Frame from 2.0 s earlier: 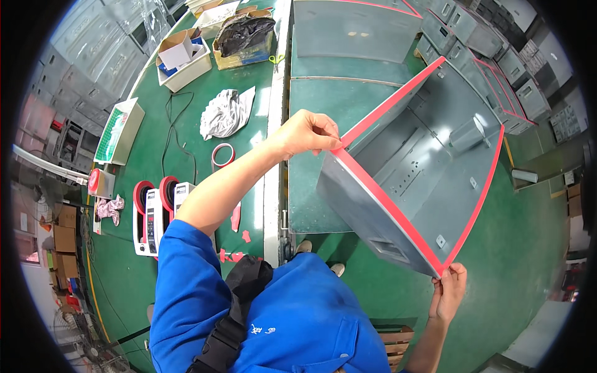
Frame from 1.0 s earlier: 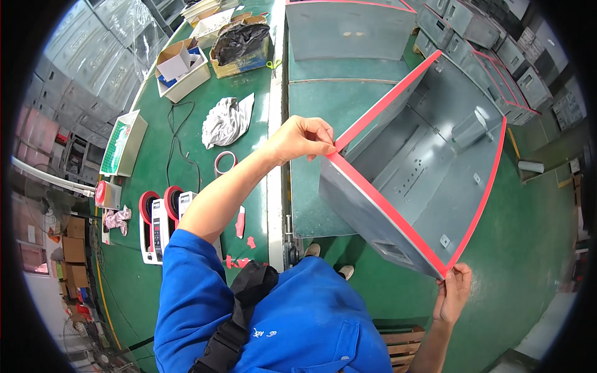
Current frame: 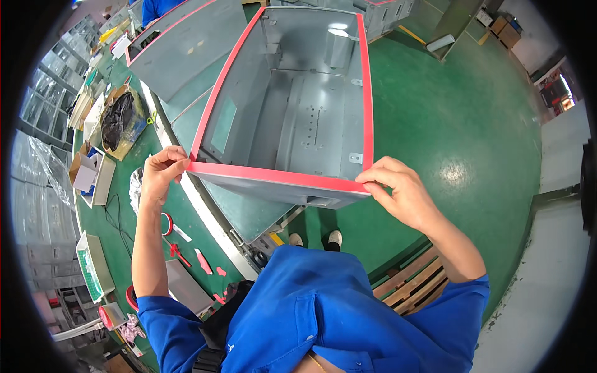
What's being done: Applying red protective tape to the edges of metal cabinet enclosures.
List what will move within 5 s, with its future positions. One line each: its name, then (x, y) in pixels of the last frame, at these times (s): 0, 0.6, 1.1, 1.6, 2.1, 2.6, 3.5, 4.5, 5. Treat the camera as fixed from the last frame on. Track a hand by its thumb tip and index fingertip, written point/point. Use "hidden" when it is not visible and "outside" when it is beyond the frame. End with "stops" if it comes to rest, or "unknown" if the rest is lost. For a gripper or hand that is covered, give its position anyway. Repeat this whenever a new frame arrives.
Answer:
left hand: (187, 164)/(185, 163) (175, 167)/(174, 166) (180, 161)/(180, 161) (183, 158)/(184, 156) (183, 158)/(184, 157) (182, 158)/(183, 158) (184, 158)/(185, 157) stops

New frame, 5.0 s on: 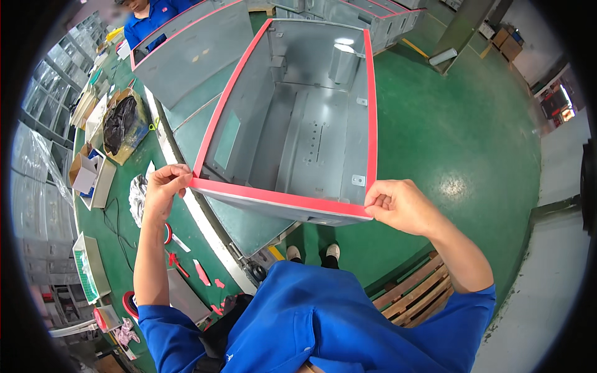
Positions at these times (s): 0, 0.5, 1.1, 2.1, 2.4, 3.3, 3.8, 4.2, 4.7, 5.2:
red tape strip: (278, 199) (272, 208) (272, 206) (273, 201) (278, 200) (291, 189) stops
left hand: (188, 178)/(187, 177) (185, 181)/(184, 181) (185, 180)/(183, 180) (186, 179)/(185, 178) (188, 177)/(186, 177) (201, 178)/(198, 176) stops
right hand: (372, 208)/(373, 207) (371, 209)/(373, 209) (371, 209)/(371, 208) (371, 209)/(373, 207) (377, 206)/(377, 193) (384, 202)/(387, 188) stops

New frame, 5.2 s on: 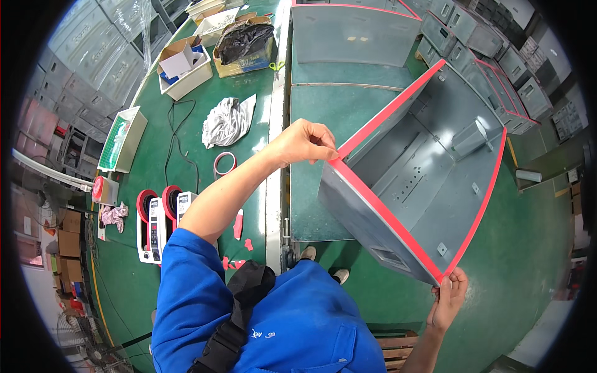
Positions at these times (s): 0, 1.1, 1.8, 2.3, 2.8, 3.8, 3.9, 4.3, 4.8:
red tape strip: (390, 218) (390, 220) (385, 216) (381, 216) (374, 220) (383, 228) stops
left hand: (334, 159)/(332, 155) (333, 159)/(331, 157) (331, 150)/(335, 138) (333, 152)/(340, 148) (329, 151)/(338, 148) (299, 171)/(299, 160) (298, 177)/(297, 165) (319, 213)/(312, 196) (319, 184)/(323, 161)

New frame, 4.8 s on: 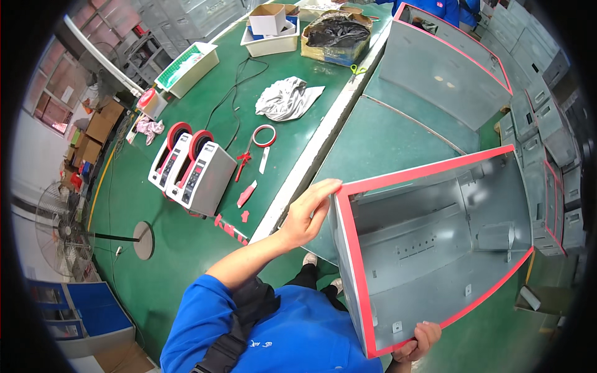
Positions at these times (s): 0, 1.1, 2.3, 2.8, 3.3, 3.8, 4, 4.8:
red tape strip: (359, 273) (363, 270) (364, 276) (376, 275) (372, 277) (366, 279) stops
left hand: (324, 202)/(337, 184) (334, 192)/(345, 183) (340, 198)/(347, 193) (353, 175)/(356, 171) (353, 176)/(348, 173) (350, 172)/(346, 168) stops
right hand: (411, 342)/(417, 331) (414, 339)/(418, 330) (367, 351)/(375, 347) (383, 352)/(386, 353) (381, 350)/(383, 352) (380, 345)/(379, 346) stops

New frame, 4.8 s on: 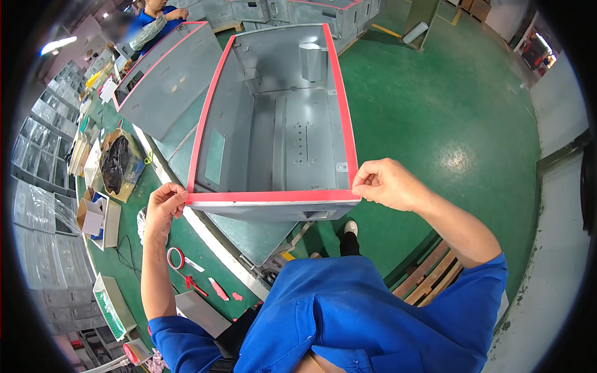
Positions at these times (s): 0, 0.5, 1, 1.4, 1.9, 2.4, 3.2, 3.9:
right hand: (355, 189)/(359, 188) (358, 191)/(359, 191) (358, 190)/(360, 190) (358, 190)/(360, 189) (357, 190)/(360, 190) (359, 191)/(359, 190) (358, 191)/(359, 187) (368, 187)/(370, 173)

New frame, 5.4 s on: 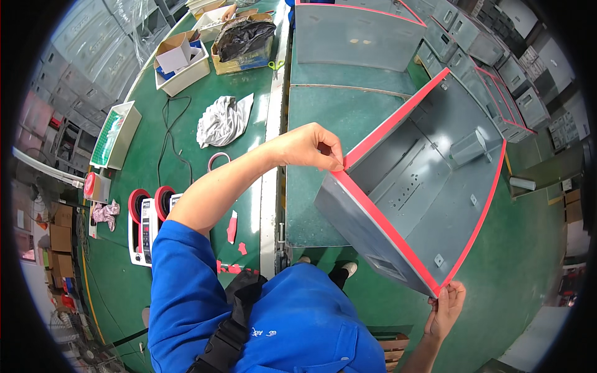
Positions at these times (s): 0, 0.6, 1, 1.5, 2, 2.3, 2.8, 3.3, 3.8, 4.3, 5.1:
left hand: (338, 170)/(338, 169) (335, 170)/(335, 168) (329, 155)/(335, 148) (322, 148)/(327, 143) (306, 157)/(308, 154) (300, 216)/(296, 200) (344, 237)/(349, 220) (358, 235)/(374, 215) (353, 232)/(370, 211) (319, 191)/(330, 165) (419, 301)/(428, 283)
right hand: (446, 289)/(452, 282) (445, 289)/(451, 282) (444, 288)/(451, 280) (454, 280)/(457, 273) (446, 226)/(432, 220) (368, 184)/(346, 190) (351, 170)/(322, 183) (353, 171)/(325, 191) (381, 171)/(352, 171) (471, 212)/(444, 202) (460, 257)/(448, 232)

